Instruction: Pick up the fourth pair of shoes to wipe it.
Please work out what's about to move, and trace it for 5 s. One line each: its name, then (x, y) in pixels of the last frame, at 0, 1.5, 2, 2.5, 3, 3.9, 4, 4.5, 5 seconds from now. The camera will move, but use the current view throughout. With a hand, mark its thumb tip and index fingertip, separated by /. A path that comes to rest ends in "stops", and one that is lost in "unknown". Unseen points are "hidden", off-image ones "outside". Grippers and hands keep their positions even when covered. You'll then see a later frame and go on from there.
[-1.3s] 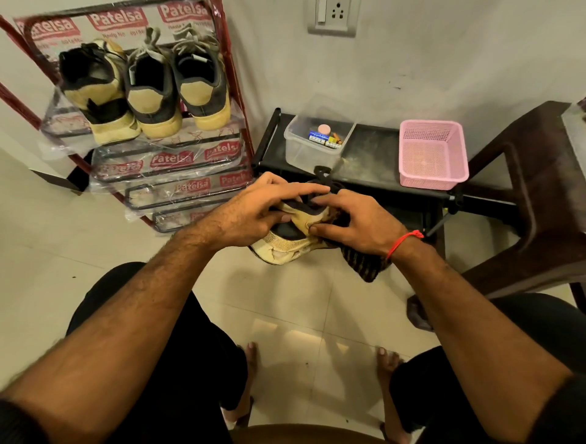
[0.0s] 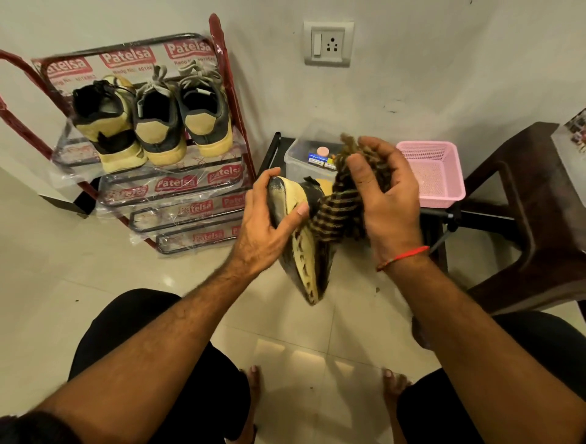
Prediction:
yellow and black sneaker: (300, 238) (308, 251) (299, 240) (283, 211) (312, 262) (285, 234) (309, 271) (287, 244) (296, 254)
dark striped cloth: (344, 200) (336, 225) (322, 216) (294, 248) (314, 205) (299, 272) (307, 223) (311, 260) (322, 246)
left hand: (304, 205)/(277, 170) (312, 209)/(308, 174) (278, 179)/(271, 157) (224, 157)/(233, 154) (285, 178)/(296, 169) (249, 162)/(264, 161) (281, 175)/(297, 170) (247, 162)/(263, 162) (259, 164)/(276, 174)
right hand: (351, 159)/(359, 144) (341, 211)/(342, 188) (329, 204)/(331, 177) (298, 251)/(293, 228) (321, 203)/(318, 175) (299, 258)/(294, 234) (313, 215)/(308, 192) (310, 250)/(303, 229) (315, 240)/(307, 216)

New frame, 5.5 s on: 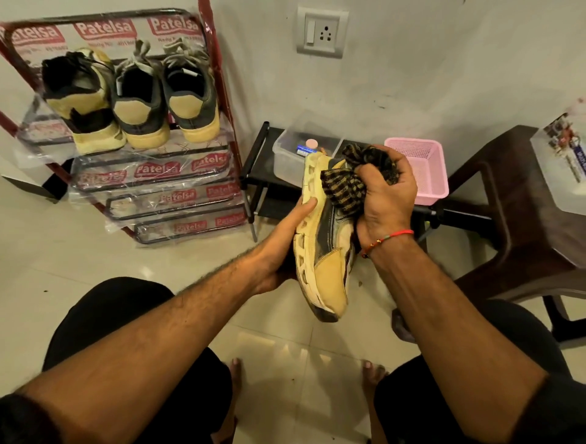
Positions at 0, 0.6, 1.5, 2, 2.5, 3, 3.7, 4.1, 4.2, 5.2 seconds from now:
yellow and black sneaker: (323, 236) (302, 229) (298, 214) (297, 208) (293, 195) (290, 214) (317, 205) (288, 195) (286, 196) (297, 209)
dark striped cloth: (355, 179) (321, 206) (327, 205) (314, 225) (297, 237) (319, 215) (349, 187) (303, 227) (305, 222) (325, 198)
left hand: (316, 200)/(323, 206) (302, 185)/(304, 190) (293, 188)/(290, 172) (291, 184)/(282, 160) (274, 173)/(267, 150) (292, 189)/(302, 170) (304, 200)/(319, 176) (266, 174)/(283, 170) (274, 172)/(295, 172) (318, 225)/(292, 171)
right hand: (356, 168)/(370, 148) (325, 199)/(320, 176) (326, 198)/(323, 176) (307, 226)/(303, 205) (298, 236)/(289, 214) (316, 204)/(314, 185) (349, 191)/(346, 171) (307, 222)/(301, 198) (311, 209)/(307, 186) (323, 188)/(320, 168)

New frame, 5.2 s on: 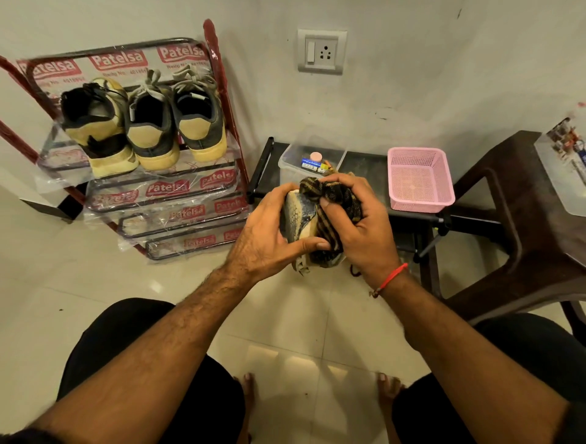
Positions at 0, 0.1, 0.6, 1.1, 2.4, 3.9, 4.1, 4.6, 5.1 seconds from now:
yellow and black sneaker: (305, 224) (302, 214) (310, 216) (312, 231) (293, 227) (302, 245) (299, 229) (296, 219) (288, 204)
dark striped cloth: (331, 212) (340, 221) (343, 216) (333, 205) (314, 223) (333, 232) (337, 227) (331, 231) (312, 251)
left hand: (327, 239)/(299, 186) (319, 226)/(291, 177) (325, 229)/(308, 183) (336, 255)/(319, 195) (279, 177)/(274, 170) (302, 195)/(301, 176) (304, 202)/(296, 175) (303, 207)/(294, 174) (284, 192)/(276, 162)
right hand: (330, 203)/(326, 184) (335, 209)/(332, 189) (336, 203)/(334, 184) (328, 207)/(319, 181) (306, 223)/(304, 189) (325, 220)/(319, 203) (324, 224)/(322, 205) (328, 218)/(326, 200) (311, 235)/(311, 216)

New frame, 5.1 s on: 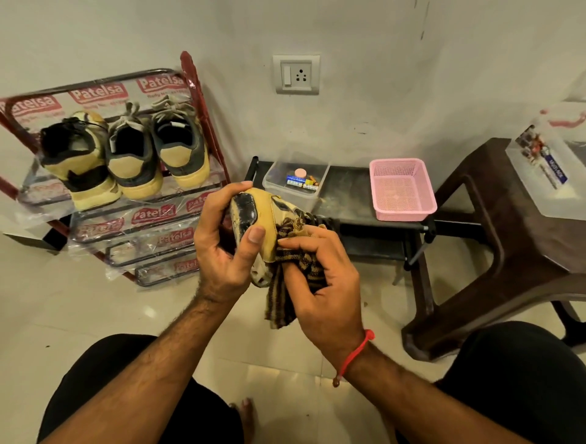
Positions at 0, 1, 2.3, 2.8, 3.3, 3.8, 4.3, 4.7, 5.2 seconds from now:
yellow and black sneaker: (266, 231) (297, 248) (255, 239) (253, 236) (253, 243) (247, 246) (240, 240) (234, 258) (276, 241)
dark striped cloth: (293, 275) (323, 249) (316, 262) (288, 270) (297, 261) (312, 266) (352, 271) (350, 284) (326, 290)
left hand: (259, 220)/(252, 190) (307, 254)/(291, 213) (215, 197)/(205, 184) (216, 195)/(207, 185) (221, 196)/(214, 190) (197, 190)/(189, 193) (158, 188)/(190, 199) (150, 192)/(198, 197) (299, 258)/(288, 223)
right hand: (292, 259)/(290, 241) (316, 224)/(309, 210) (312, 257)/(302, 242) (287, 271)/(275, 255) (288, 265)/(277, 249) (308, 262)/(298, 250) (340, 254)/(334, 237) (322, 270)/(310, 249) (311, 258)/(307, 245)

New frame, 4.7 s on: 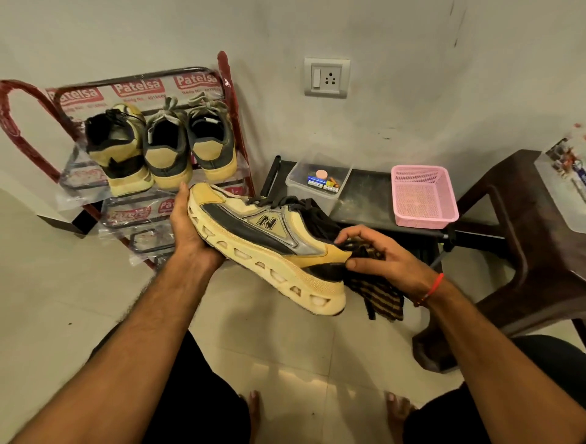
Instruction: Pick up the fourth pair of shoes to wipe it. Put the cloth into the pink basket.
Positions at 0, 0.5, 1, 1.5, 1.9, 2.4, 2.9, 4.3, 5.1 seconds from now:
yellow and black sneaker: (270, 245) (309, 234) (288, 242) (171, 268) (6, 185) (33, 136) (70, 156) (95, 164) (95, 164)
dark striped cloth: (374, 282) (348, 287) (331, 287) (266, 238) (206, 213) (186, 199) (200, 207) (353, 231) (345, 239)
left hand: (188, 182)/(229, 190) (323, 254)/(313, 219) (306, 265)/(286, 248) (194, 266)/(167, 250) (41, 197)/outside (54, 147)/(19, 129) (91, 172)/(49, 143) (346, 221)/(342, 210) (312, 223)/(310, 219)
right hand: (346, 266)/(335, 246) (334, 255)/(331, 242) (308, 255)/(301, 230) (252, 220)/(264, 182) (199, 191)/(206, 161) (182, 180)/(188, 155) (196, 189)/(202, 166) (366, 231)/(382, 212) (379, 216)/(383, 219)

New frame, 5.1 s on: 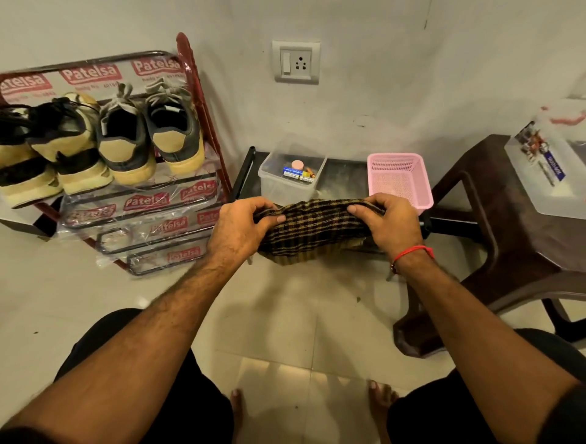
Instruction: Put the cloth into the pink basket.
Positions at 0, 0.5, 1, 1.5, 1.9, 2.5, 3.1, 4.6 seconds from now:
dark striped cloth: (316, 231) (316, 222) (310, 215) (310, 248) (305, 239) (361, 209) (413, 147) (384, 184)
left hand: (281, 215)/(280, 210) (273, 197)/(272, 201) (257, 195)/(256, 202) (300, 208)/(302, 216) (297, 210)/(307, 202) (346, 193)/(345, 185) (395, 157)/(397, 149) (354, 210)/(355, 192)
right hand: (350, 205)/(355, 209) (358, 197)/(361, 198) (353, 202)/(357, 205) (324, 208)/(322, 205) (328, 220)/(334, 184) (392, 180)/(392, 175) (434, 149)/(433, 144) (397, 194)/(400, 180)

